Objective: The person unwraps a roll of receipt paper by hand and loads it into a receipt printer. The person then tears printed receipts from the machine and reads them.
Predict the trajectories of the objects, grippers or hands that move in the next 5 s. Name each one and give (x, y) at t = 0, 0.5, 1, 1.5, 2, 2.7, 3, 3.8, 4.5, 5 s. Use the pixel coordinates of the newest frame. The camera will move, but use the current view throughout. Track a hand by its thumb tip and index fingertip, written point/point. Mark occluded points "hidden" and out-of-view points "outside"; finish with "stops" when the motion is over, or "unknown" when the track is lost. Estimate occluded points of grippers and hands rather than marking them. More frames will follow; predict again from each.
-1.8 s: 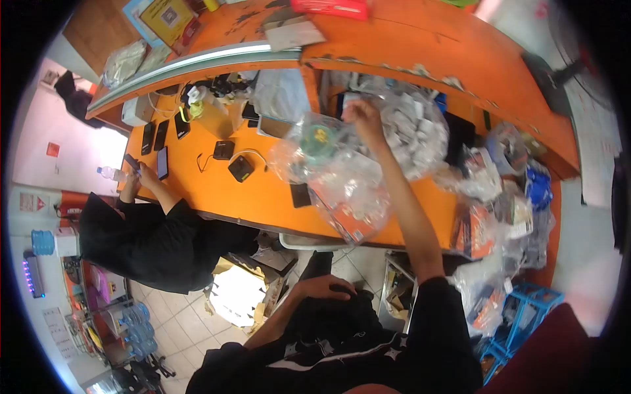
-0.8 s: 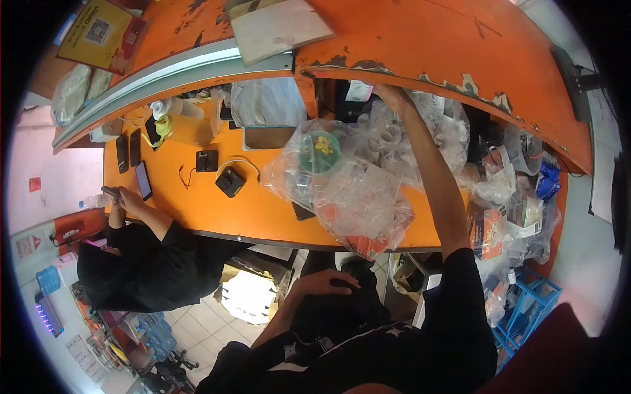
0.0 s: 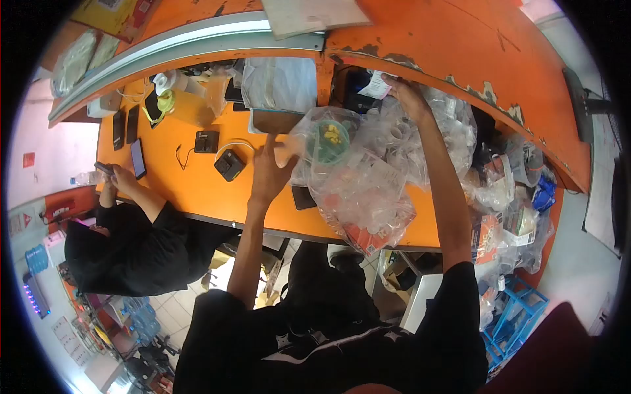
white receipt paper roll: hidden hidden hidden hidden hidden hidden hidden (418, 138) (386, 268) (368, 294)
crumpled clear plastic bag: (325, 148) (362, 176) (339, 176) (457, 210) (412, 133) (436, 134) (428, 127) (428, 127) hidden hidden
large clear bag of white plastic pieces: (424, 136) (424, 136) (424, 136) (424, 136) (429, 132) (430, 141) (431, 144) (438, 148) stops
left hand: (293, 153)/(282, 130) (353, 204)/(356, 190) (321, 166)/(334, 162) (437, 147)/(426, 119) (412, 119)/(412, 107) (432, 161)/(428, 143) (429, 181)/(430, 167) (394, 162)/(388, 143) (365, 279)/(383, 218) (351, 307)/(360, 252)
right hand: (383, 75)/(385, 63) (385, 74)/(385, 64) (352, 211)/(365, 130) (490, 215)/(491, 206) (419, 132)/(418, 123) (443, 100)/(438, 91) (427, 68)/(428, 67) (415, 145)/(423, 125) (380, 300)/(414, 270) (358, 318)/(385, 293)

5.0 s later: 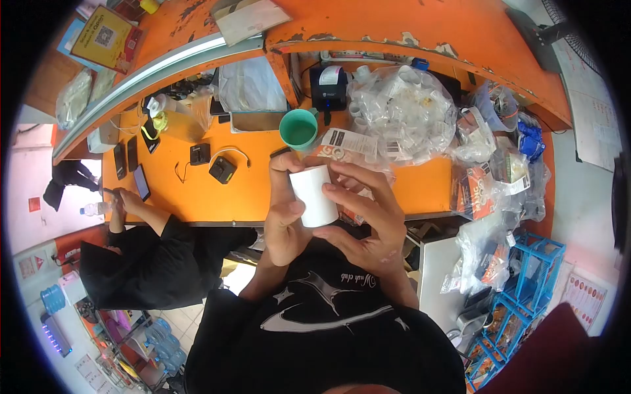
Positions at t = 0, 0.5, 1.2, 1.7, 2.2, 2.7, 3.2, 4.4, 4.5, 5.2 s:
white receipt paper roll: (314, 196) (298, 205) (301, 219) (309, 235) (308, 232) (313, 249) (314, 249) (327, 242) (327, 242) (334, 247)
left hand: (296, 203)/(300, 162) (292, 228)/(281, 177) (297, 231)/(296, 193) (301, 245)/(301, 199) (307, 251)/(295, 201) (308, 267)/(310, 232) (304, 269)/(311, 232) (324, 258)/(337, 242) (324, 259)/(337, 242) (322, 263)/(343, 246)
right hand: (317, 231)/(327, 191) (328, 234)/(330, 214) (328, 243)/(329, 236) (330, 259)/(336, 243) (333, 247)/(337, 238) (328, 255)/(332, 241) (328, 259)/(335, 244) (347, 246)/(347, 237) (347, 243)/(347, 237) (347, 249)/(353, 245)

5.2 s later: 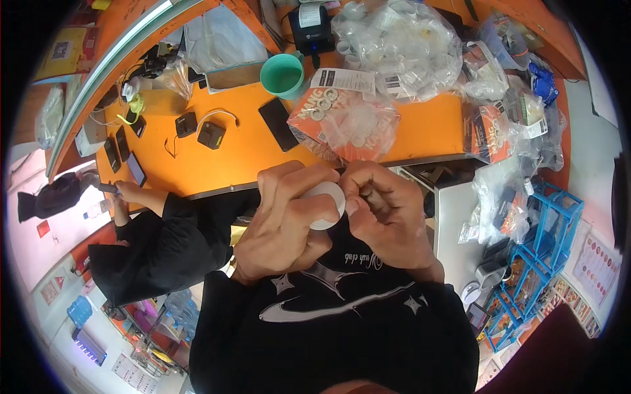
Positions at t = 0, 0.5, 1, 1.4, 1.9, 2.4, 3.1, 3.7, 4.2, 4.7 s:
white receipt paper roll: (323, 205) (313, 200) (321, 216) (323, 220) (329, 219) (329, 218) (324, 208) (315, 191) (315, 194) (342, 181)
left hand: (315, 225)/(333, 204) (315, 226)/(308, 186) (314, 233)/(326, 175) (318, 232)/(328, 177) (313, 229)/(330, 163) (319, 231)/(331, 164) (301, 200)/(342, 156) (304, 200)/(310, 146) (313, 207)/(311, 153) (362, 201)/(307, 184)
right hand: (341, 207)/(347, 201) (340, 207)/(350, 187) (361, 208)/(364, 200) (361, 202)/(357, 202) (361, 205)/(368, 201) (366, 203)/(363, 206) (356, 209)/(359, 203) (339, 224)/(349, 200) (349, 202)/(351, 193) (353, 203)/(366, 145)

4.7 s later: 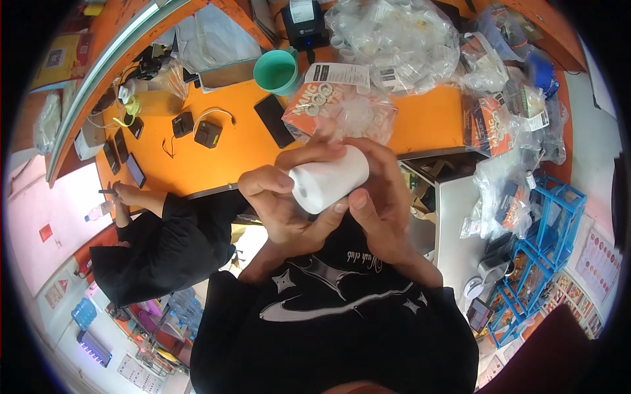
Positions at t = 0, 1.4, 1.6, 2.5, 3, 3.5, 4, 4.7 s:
white receipt paper roll: (329, 178) (316, 178) (316, 178) (309, 166) (327, 147) (318, 166) (297, 162) (291, 163)
torn white paper scrap: hidden hidden hidden hidden hidden hidden (355, 150) (314, 176)
left hand: (351, 198)/(291, 182) (318, 197)/(311, 165) (316, 200)/(300, 169) (300, 196)/(292, 142) (333, 168)/(303, 129) (289, 170)/(299, 127) (258, 148)/(286, 127) (254, 127)/(288, 127)
right hand: (342, 200)/(354, 140) (336, 186)/(347, 176) (330, 199)/(349, 180) (344, 178)/(351, 167) (343, 170)/(354, 166) (363, 181)/(365, 178) (396, 160)/(410, 146) (317, 192)/(325, 133)

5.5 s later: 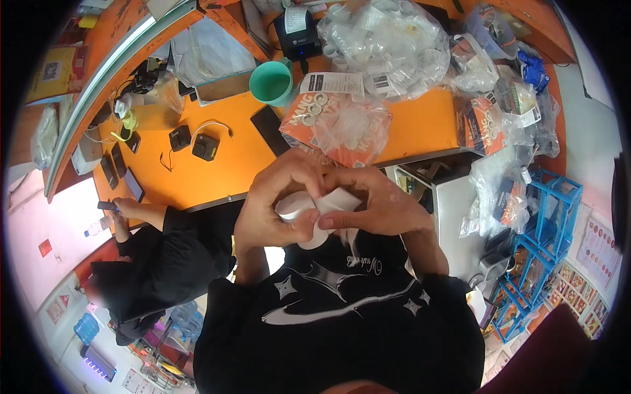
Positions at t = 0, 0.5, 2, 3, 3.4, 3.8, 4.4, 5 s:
white receipt paper roll: (301, 217) (312, 208) (292, 148) (284, 160) (285, 165) (284, 160) (268, 185) (165, 251)
long printed receipt strip: (295, 21) (295, 21) (295, 21) (295, 21) (291, 22) (287, 42) (283, 117) (207, 202)
torn white paper scrap: (338, 205) (347, 200) outside hidden hidden hidden hidden hidden
left hand: (312, 212)/(315, 187) (319, 204)/(320, 163) (290, 121)/(291, 127) (291, 136)/(286, 138) (290, 141)/(286, 143) (295, 137)/(296, 133) (272, 164)/(271, 125) (139, 229)/(132, 192)
right hand: (327, 217)/(319, 195) (336, 196)/(336, 183) outside outside (284, 18)/(281, 6) (307, 54)/(298, 37) (324, 174)/(314, 162) (313, 212)/(301, 207)

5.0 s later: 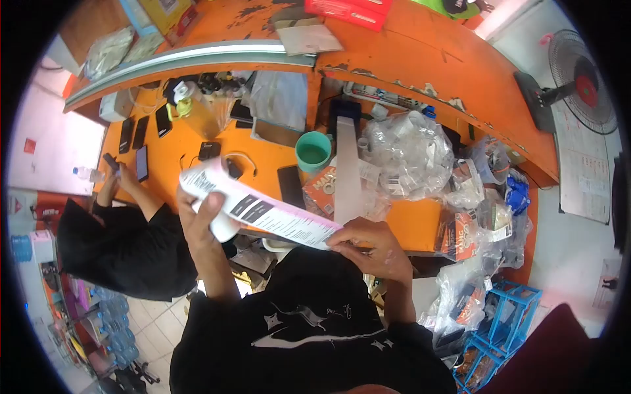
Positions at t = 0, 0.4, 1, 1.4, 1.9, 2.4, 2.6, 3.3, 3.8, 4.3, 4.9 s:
white receipt paper roll: (221, 225) (230, 159) (251, 152) (287, 188) (246, 186) (202, 169) (187, 164) hidden hidden hidden hidden
long printed receipt strip: (261, 210) (298, 172) (306, 164) (329, 187) (277, 197) (245, 176) (246, 173) (230, 214) (331, 210) (506, 7) (508, 5)
left hand: (216, 194)/(217, 164) (246, 117)/(246, 105) (277, 116)/(277, 80) (319, 199)/(332, 152) (267, 146)/(266, 95) (184, 113)/(181, 72) (179, 107)/(180, 67) (88, 125)/(85, 100) unknown
right hand: (338, 249)/(334, 242) (340, 247)/(352, 216) (340, 254)/(340, 225) (332, 233)/(327, 210) (325, 261)/(319, 247) (349, 269)/(345, 259) (353, 271)/(350, 264) (396, 279)/(396, 273) (492, 223)/(493, 210) (551, 87)/(539, 65) (574, 118)/(558, 95)

